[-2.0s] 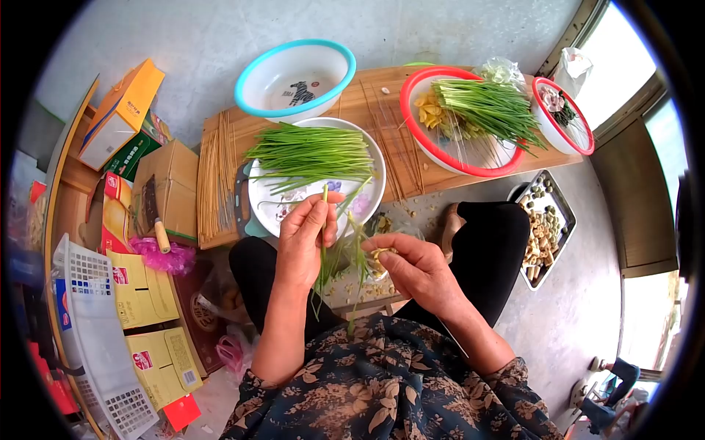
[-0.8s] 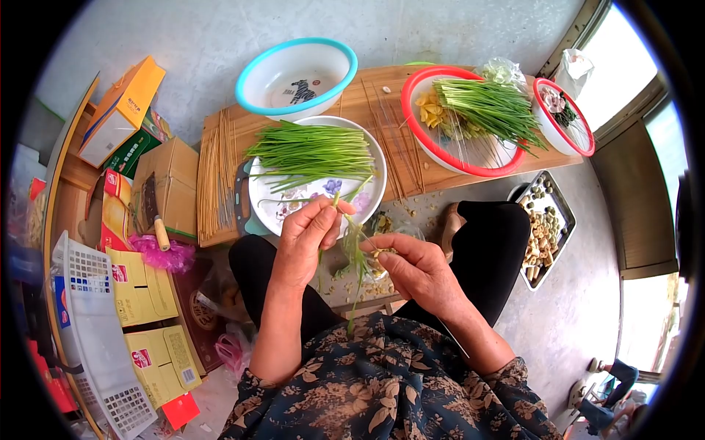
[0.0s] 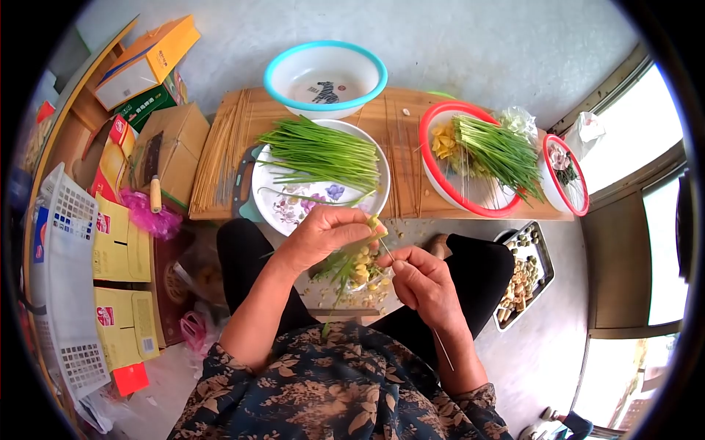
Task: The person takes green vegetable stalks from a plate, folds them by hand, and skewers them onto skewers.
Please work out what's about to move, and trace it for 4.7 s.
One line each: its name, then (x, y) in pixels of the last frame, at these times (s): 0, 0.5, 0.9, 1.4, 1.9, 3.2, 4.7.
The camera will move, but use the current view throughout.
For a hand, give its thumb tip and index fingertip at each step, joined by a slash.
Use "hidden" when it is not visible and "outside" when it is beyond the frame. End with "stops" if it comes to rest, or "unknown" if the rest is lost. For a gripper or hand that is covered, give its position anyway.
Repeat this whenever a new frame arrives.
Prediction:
thin metal skewer: (392, 260) (404, 259) (433, 249) (442, 240) hidden (421, 249) (394, 255)
small bunch of green stalks: (347, 242) (364, 268) (416, 259) (422, 245) hidden (408, 247) hidden
small bunch of green stalks: hidden hidden hidden (327, 178) (327, 179) (351, 235) (337, 237)
left hand: (370, 230)/(380, 229) (397, 255)/(399, 257) (360, 200)/(360, 201) (366, 195)/(363, 193) (362, 196)/(366, 185) (372, 199)/(373, 195) (358, 212)/(362, 208)
right hand: (397, 263)/(383, 263) (406, 261)/(397, 270) (438, 254)/(429, 264) (445, 248)/(437, 254) unknown

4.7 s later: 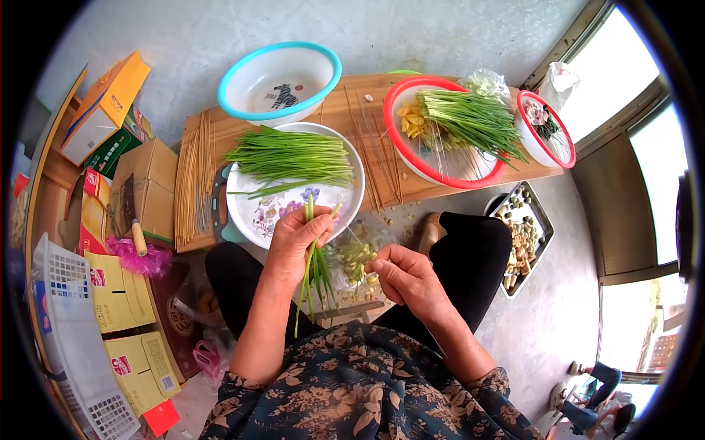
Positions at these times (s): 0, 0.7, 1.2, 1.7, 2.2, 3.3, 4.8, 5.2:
small bunch of green stalks: (312, 249) (327, 252) (322, 251) (320, 253) (318, 253) (329, 247) (321, 252) (319, 258)
left hand: (326, 219)/(330, 214) (340, 224)/(352, 223) (331, 216)/(337, 212) (333, 218)/(338, 214) (333, 220)/(336, 214) (347, 235)/(354, 222) (324, 219)/(340, 217) (327, 222)/(342, 224)

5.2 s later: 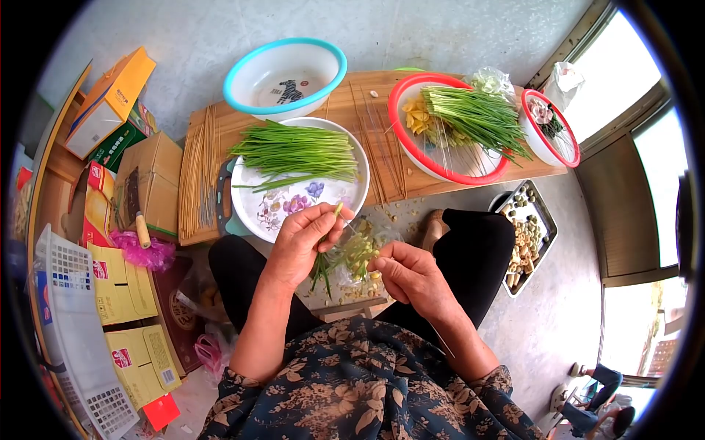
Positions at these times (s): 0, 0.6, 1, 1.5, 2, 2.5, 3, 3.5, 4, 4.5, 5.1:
thin metal skewer: (374, 254) (385, 250) (387, 250) (392, 249) (420, 234) (421, 226) (418, 227) (415, 228) (413, 231) (401, 245) (380, 253)
small bunch of green stalks: (323, 249) (339, 249) (342, 261) (353, 269) hidden hidden hidden hidden hidden hidden hidden
small bunch of green stalks: hidden hidden hidden hidden hidden (300, 167) (300, 168) (290, 142) (265, 123) (321, 228) (320, 238)
left hand: (332, 213)/(347, 215) (362, 237)/(374, 231) (364, 241)/(372, 235) (378, 248)/(383, 246) (332, 195)/(334, 189) (338, 178)/(343, 169) (335, 171)/(338, 167) (308, 131)/(311, 127) (275, 106)/(281, 101) (331, 192)/(331, 191) (328, 210)/(333, 205)
right hand: (379, 258)/(371, 269) (388, 254)/(380, 265) (390, 257)/(382, 267) (394, 256)/(387, 268) (425, 238)/(418, 248) (425, 230)/(417, 240) (422, 231)/(414, 241) (418, 232)/(411, 242) (416, 234)/(409, 244) (405, 251)/(397, 261) (384, 258)/(375, 269)

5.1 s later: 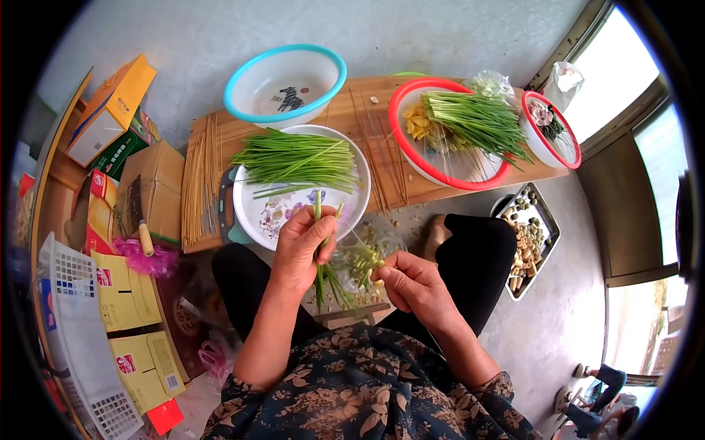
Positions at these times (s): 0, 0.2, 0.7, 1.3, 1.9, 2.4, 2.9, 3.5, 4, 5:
left hand: (328, 220)/(333, 215) (327, 220)/(334, 217) (328, 222)/(334, 217) (331, 228)/(332, 225) (335, 225)/(344, 217) (327, 218)/(336, 219) (332, 224)/(340, 218) (331, 225)/(334, 219) (332, 230)/(334, 229) (330, 219)/(341, 214)

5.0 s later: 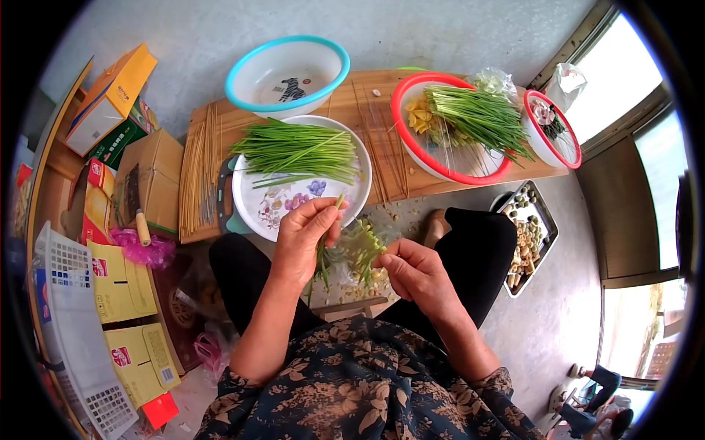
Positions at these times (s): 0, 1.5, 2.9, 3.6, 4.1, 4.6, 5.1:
thin metal skewer: (383, 251) (380, 258) (390, 262) (396, 265) (400, 267) (403, 265) (426, 246)
small bunch of green stalks: (323, 242) (320, 244) (341, 264) hidden hidden hidden hidden
left hand: (333, 207)/(344, 203) (333, 217)/(344, 216) (378, 263)/(375, 254) (378, 262)/(388, 253) (380, 268)/(389, 260) (389, 273)/(395, 265) (343, 198)/(345, 194)
right hand: (385, 255)/(378, 265) (382, 263)/(376, 274) (398, 269)/(389, 276) (403, 271)/(394, 280) (407, 275)/(398, 285) (409, 269)/(402, 280) (430, 249)/(424, 258)

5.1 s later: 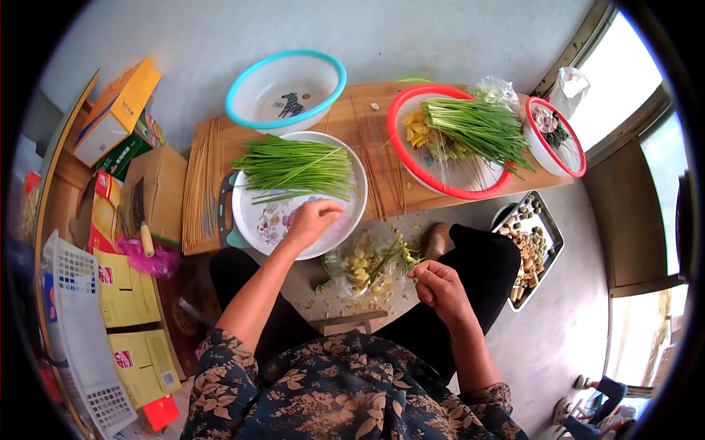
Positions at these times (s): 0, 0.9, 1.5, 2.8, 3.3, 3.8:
thin metal skewer: (414, 265) (416, 261) (411, 260) hidden hidden (363, 282)
small bunch of green stalks: hidden (297, 164) (293, 169) (305, 261) (302, 264) (298, 263)
left hand: (336, 216)/(339, 211) (324, 173)/(328, 158) (316, 159)/(317, 153) (307, 224)/(318, 220) stops

